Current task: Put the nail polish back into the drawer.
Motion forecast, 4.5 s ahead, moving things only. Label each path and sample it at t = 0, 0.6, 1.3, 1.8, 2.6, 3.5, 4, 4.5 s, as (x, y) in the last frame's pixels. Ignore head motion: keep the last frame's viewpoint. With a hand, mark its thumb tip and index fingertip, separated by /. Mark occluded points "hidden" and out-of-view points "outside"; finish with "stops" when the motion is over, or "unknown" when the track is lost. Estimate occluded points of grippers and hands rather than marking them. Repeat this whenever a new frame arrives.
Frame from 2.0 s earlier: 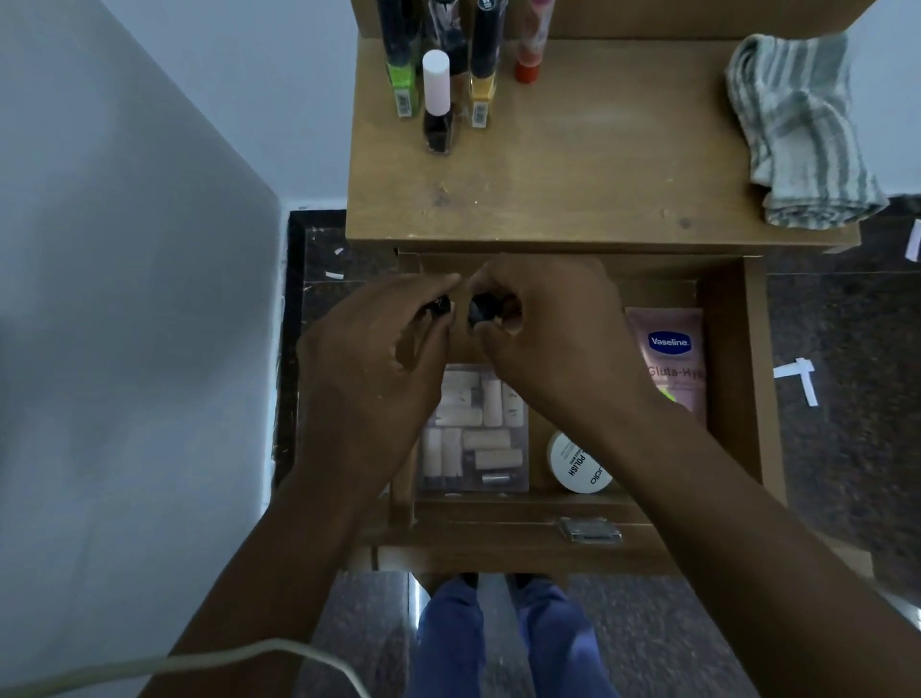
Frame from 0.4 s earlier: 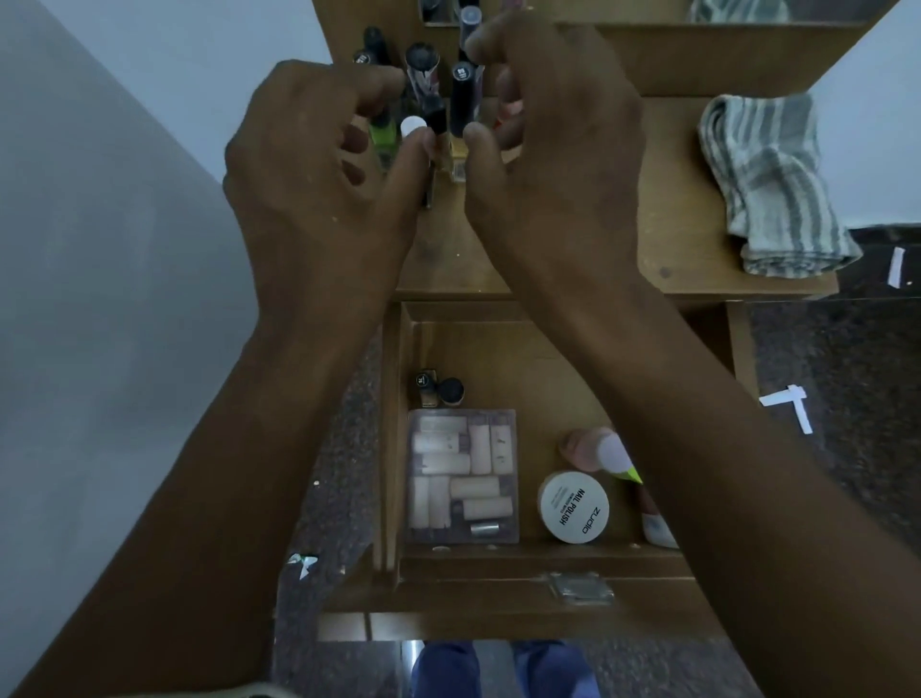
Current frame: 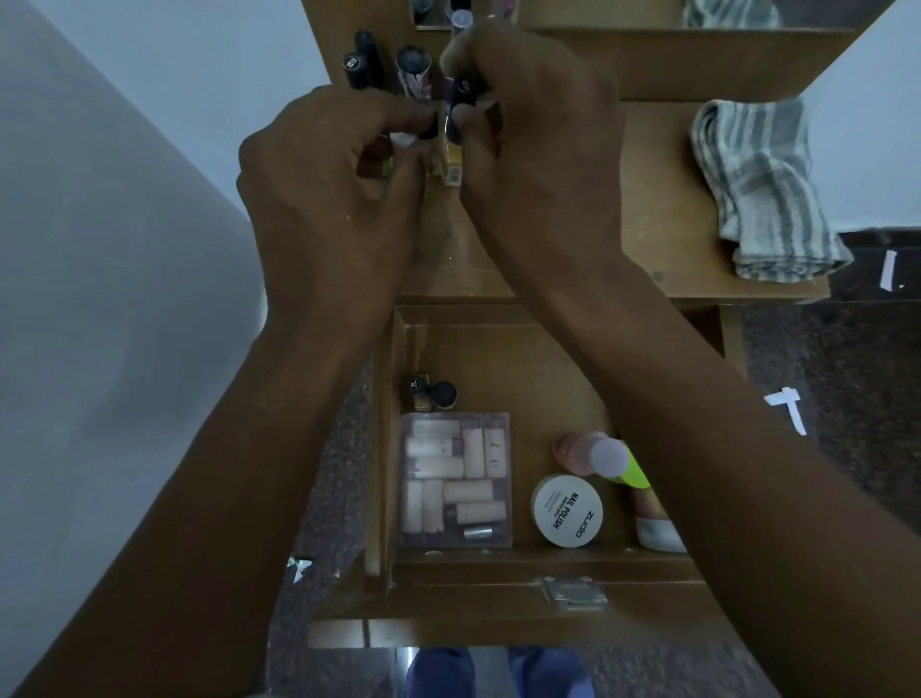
dark nail polish with white cap: (434, 232) (470, 343) (475, 389) stops
yellow nail polish with black cap: (456, 137) (531, 337) (511, 385) (505, 389) (497, 393) stops
green nail polish with black cap: (358, 76) (358, 76) (358, 76) (358, 76) (368, 76) (405, 265) (421, 352) (418, 341)
peach nail polish with black cap: hidden (430, 142) (430, 142) (430, 142) (423, 111) (467, 294) (463, 348) (451, 345)
right hand: (464, 103)/(460, 92) (547, 309)/(536, 270) (517, 387)/(503, 384) (503, 390)/(498, 378) (435, 118)/(421, 97) (472, 274)/(462, 252) (458, 360)/(454, 349) (450, 354)/(445, 352)

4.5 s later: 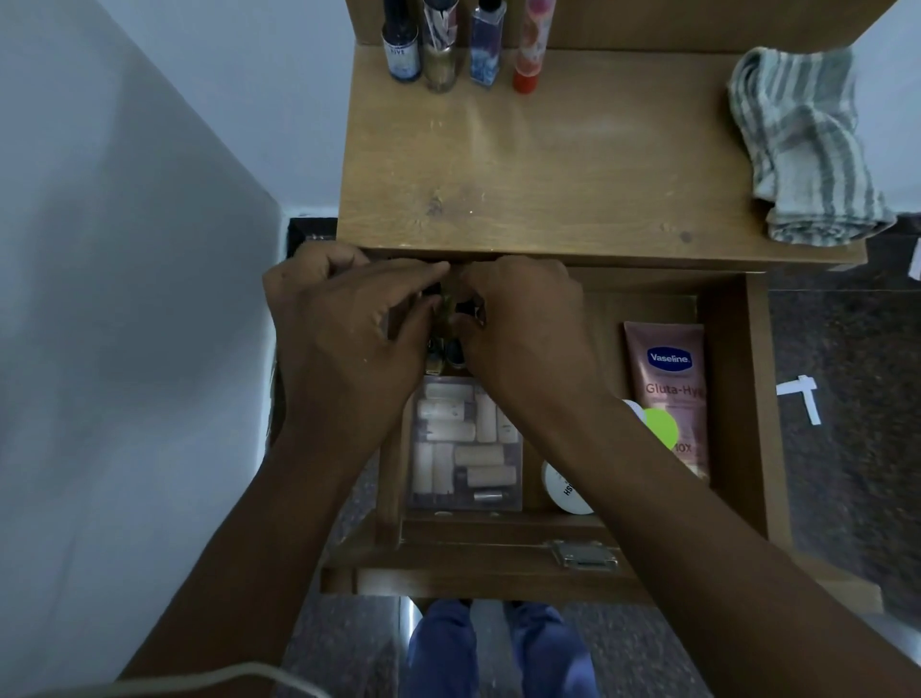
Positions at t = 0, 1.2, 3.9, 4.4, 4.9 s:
black nail polish with blue-white label: (400, 40) (400, 40) hidden (465, 304) (462, 315)
glitter nail polish with patterned silver cap: (440, 46) (440, 46) (510, 286) (497, 304) (490, 314)
left hand: (432, 300)/(435, 261) (433, 311)/(453, 277) unknown
right hand: (465, 315)/(461, 312) (449, 322)/(448, 307) (501, 301)/(497, 277) (510, 308)/(495, 293) (500, 320)/(484, 310)

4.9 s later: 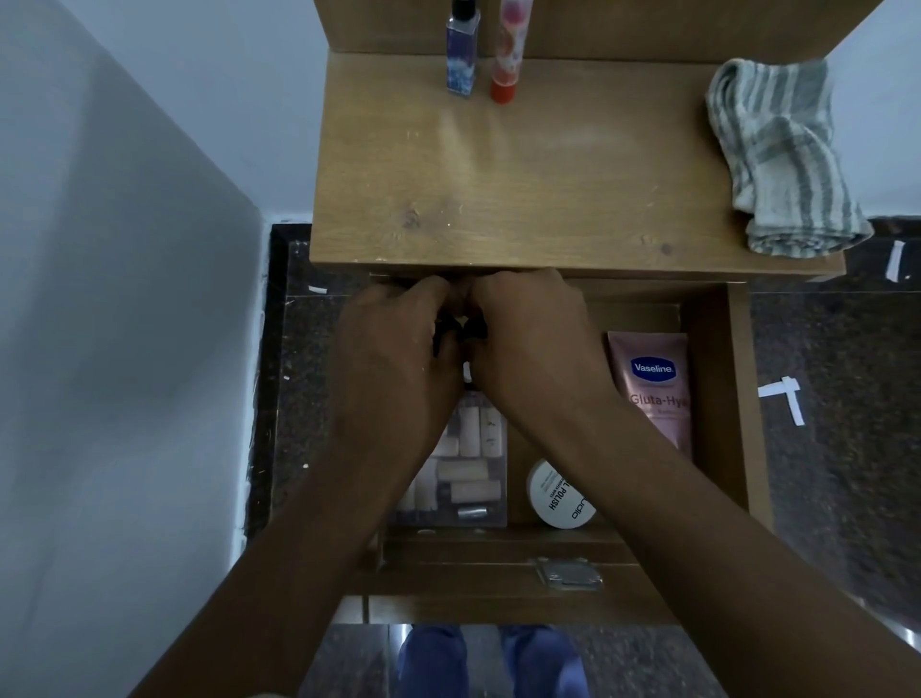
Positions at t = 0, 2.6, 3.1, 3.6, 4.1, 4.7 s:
glitter nail polish with patterned silver cap: (472, 327) hidden hidden hidden hidden (484, 343)
slim blue spray bottle: (462, 46) (513, 315) (493, 307) (494, 307) (499, 311) (503, 314)
pink lip balm tube with red base: (509, 49) (573, 336) (590, 338) (591, 338) (588, 354) (595, 355)
left hand: (444, 330)/(455, 314) (530, 303)/(533, 273) (511, 308)/(518, 280) (510, 305)/(512, 276) (509, 319)/(510, 277) (557, 457)/(558, 402)
right hand: (482, 332)/(466, 323) (583, 333)/(576, 312) (593, 345)/(599, 328) (591, 341)/(594, 319) (593, 347)/(596, 307) (590, 455)/(586, 409)

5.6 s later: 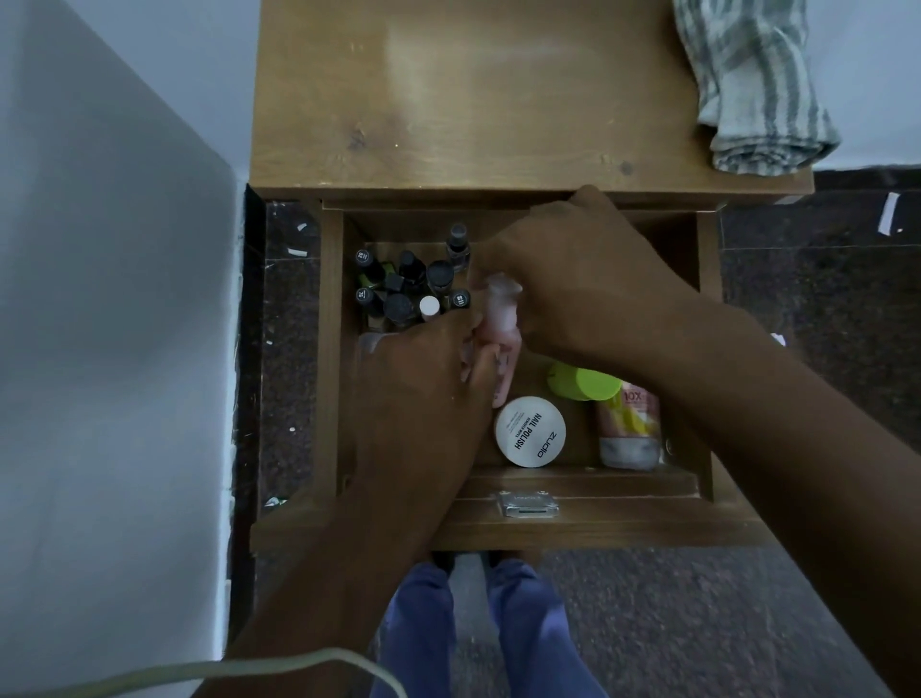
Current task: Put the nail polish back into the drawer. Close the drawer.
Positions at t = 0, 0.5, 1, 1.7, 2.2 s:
pink bottle with pale cap: (499, 338) (498, 342) (497, 345) (511, 362) (511, 362)
left hand: (487, 339)/(486, 327) (491, 337)/(487, 338) (495, 329)/(493, 341) (474, 520)/(490, 543) (359, 459)/(426, 418)
right hand: (498, 296)/(470, 284) (500, 296)/(476, 277) (509, 302)/(474, 271) (555, 479)/(542, 459) (623, 483)/(578, 476)

